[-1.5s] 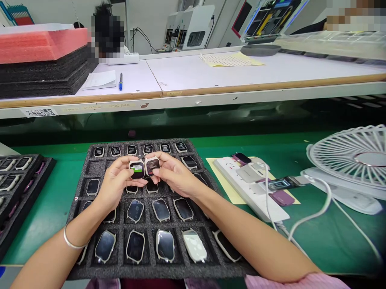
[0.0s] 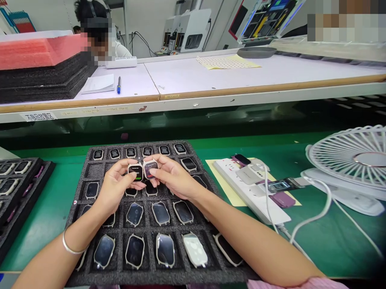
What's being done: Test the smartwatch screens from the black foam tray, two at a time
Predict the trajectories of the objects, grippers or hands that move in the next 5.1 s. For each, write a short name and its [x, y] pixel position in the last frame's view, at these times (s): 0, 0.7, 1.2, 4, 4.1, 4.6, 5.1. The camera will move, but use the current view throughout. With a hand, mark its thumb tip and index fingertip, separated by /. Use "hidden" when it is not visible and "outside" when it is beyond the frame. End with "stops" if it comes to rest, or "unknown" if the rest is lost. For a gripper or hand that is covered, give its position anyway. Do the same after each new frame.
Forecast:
silver-cased smartwatch: [136, 172] [166, 274] [123, 235] hidden hidden hidden [117, 176]
silver-cased smartwatch: [151, 169] [149, 183] [182, 254] hidden hidden [255, 177] [158, 161]
right hand: [148, 171]/[145, 162] [153, 199]/[141, 165] [201, 267]/[162, 210] unknown

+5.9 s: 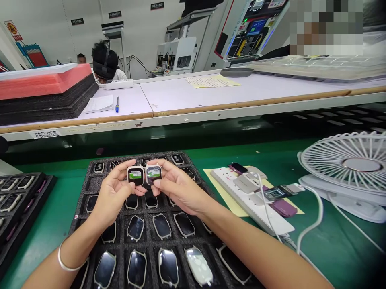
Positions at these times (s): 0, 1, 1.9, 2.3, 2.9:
silver-cased smartwatch: [136, 176] [138, 178] [114, 104] [107, 64] [121, 160]
silver-cased smartwatch: [154, 174] [155, 175] [145, 98] [150, 49] [145, 156]
left hand: [138, 181]/[135, 162] [135, 182]/[137, 164] [126, 119]/[113, 77] [130, 82]/[103, 16] [131, 171]/[121, 136]
right hand: [151, 182]/[147, 165] [151, 182]/[147, 166] [149, 114]/[138, 80] [151, 76]/[138, 28] [145, 171]/[137, 140]

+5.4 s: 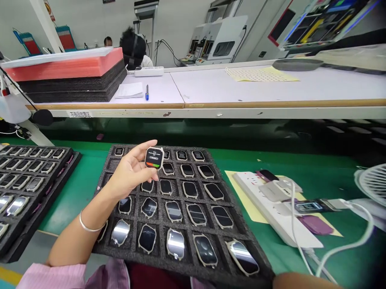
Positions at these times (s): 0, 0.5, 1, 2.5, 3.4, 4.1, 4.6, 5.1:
silver-cased smartwatch: [154, 158] [140, 158] [128, 158] [115, 164] stops
silver-cased smartwatch: hidden [177, 159] [170, 165] [128, 161] stops
silver-cased smartwatch: [168, 169] hidden hidden hidden hidden [165, 166] [161, 158] [156, 167]

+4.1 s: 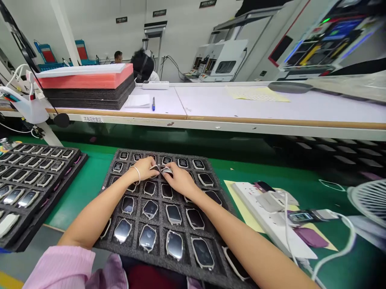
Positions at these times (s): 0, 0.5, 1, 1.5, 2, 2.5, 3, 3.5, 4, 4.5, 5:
silver-cased smartwatch: [167, 171] [165, 162] [160, 170] [162, 170] [162, 170] [162, 172] [163, 172] [161, 173] [162, 172] stops
right hand: [165, 173]/[165, 169] [168, 162]/[164, 156] [163, 170]/[157, 163] [166, 173]/[158, 162] [167, 174]/[159, 163] [167, 175]/[159, 163] [167, 176]/[160, 164] [165, 177]/[159, 165] [165, 176]/[160, 164] [168, 175]/[161, 163] [169, 174]/[162, 163]

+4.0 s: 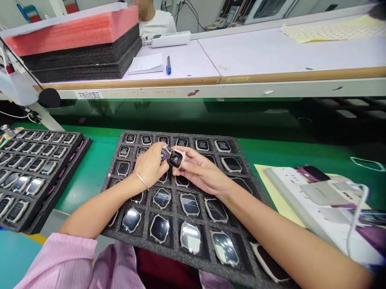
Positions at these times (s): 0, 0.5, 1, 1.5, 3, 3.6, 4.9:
silver-cased smartwatch: [164, 154] [159, 153] [159, 153] [166, 152] [170, 156] stops
silver-cased smartwatch: [176, 158] [177, 158] [179, 157] [184, 155] [186, 158] stops
left hand: [163, 161]/[165, 147] [163, 158]/[163, 146] [169, 156]/[165, 147] [170, 149]/[166, 141] [176, 160]/[168, 149] [173, 153]/[171, 150] [176, 159]/[171, 147]
right hand: [180, 164]/[173, 149] [184, 163]/[174, 148] [185, 161]/[175, 147] [188, 154]/[180, 145] [183, 164]/[180, 149] [185, 156]/[181, 151] [184, 163]/[181, 149]

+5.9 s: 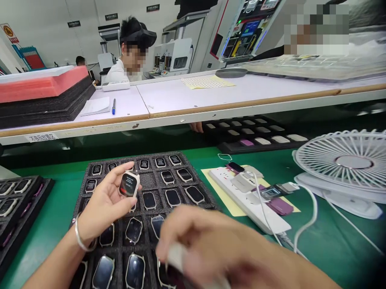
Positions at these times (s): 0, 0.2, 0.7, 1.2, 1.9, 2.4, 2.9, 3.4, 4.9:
silver-cased smartwatch: [128, 185] [125, 177] [128, 177] [126, 176] [127, 175] [127, 177] [127, 176] [127, 176] [133, 180]
silver-cased smartwatch: [180, 263] [149, 166] [144, 169] [145, 172] [150, 173] [150, 174] [150, 175] [146, 177] [149, 177]
left hand: [139, 198]/[133, 166] [137, 185]/[129, 167] [134, 179]/[129, 168] [126, 173]/[127, 165] [127, 176]/[126, 165] [126, 176]/[127, 166] [130, 180]/[126, 163] [134, 184]/[127, 165] [133, 186]/[132, 172]
right hand: outside/[156, 253] [156, 175]/[145, 161] [147, 172]/[142, 163] [147, 176]/[141, 162] [152, 164]/[146, 165] [152, 164]/[145, 165] [151, 165]/[144, 166] [145, 186]/[141, 169] [147, 183]/[143, 169]

